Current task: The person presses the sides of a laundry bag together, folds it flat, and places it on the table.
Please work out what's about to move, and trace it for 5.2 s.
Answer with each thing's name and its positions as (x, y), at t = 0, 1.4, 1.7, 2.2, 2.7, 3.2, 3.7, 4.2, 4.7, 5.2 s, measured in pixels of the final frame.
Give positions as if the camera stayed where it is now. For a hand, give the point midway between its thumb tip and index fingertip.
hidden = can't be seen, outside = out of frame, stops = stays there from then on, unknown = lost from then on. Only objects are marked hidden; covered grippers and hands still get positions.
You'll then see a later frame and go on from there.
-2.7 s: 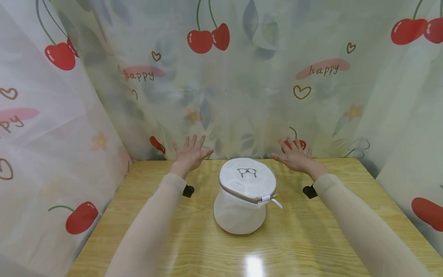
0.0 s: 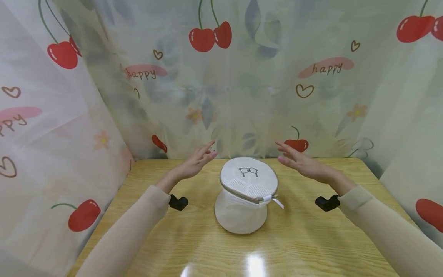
white mesh laundry bag: (246, 194) (246, 194) (246, 194) (242, 196) (239, 197) (238, 199) (239, 199) (239, 199) (238, 199) (239, 202)
left hand: (216, 147) (221, 161) (224, 163) (231, 170) (231, 175) (231, 178) (229, 178) (221, 180) (225, 190) (225, 187)
right hand: (275, 150) (269, 170) (267, 173) (257, 175) (249, 178) (247, 179) (242, 166) (239, 167) (236, 169) (235, 173)

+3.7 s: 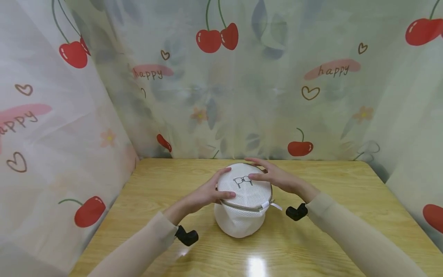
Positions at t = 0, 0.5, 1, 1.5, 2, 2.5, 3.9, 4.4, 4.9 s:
white mesh laundry bag: (242, 199) (242, 199) (242, 199) (242, 203) (244, 204) (244, 207) (245, 210) stops
left hand: (233, 178) (225, 180) (229, 190) (229, 187) (232, 188) (234, 195) (229, 200) (228, 209) (236, 195)
right hand: (246, 167) (243, 167) (240, 169) (238, 174) (240, 181) (240, 187) (241, 188) (239, 195) (246, 188)

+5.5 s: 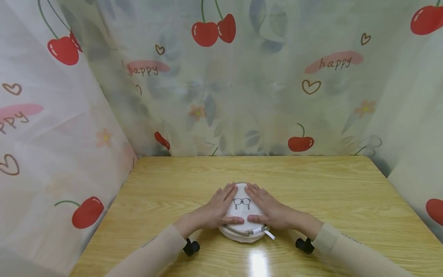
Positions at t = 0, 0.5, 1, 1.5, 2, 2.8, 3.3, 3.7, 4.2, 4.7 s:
right hand: (246, 199) (245, 204) (241, 203) (242, 202) (243, 198) (236, 182) (233, 194) stops

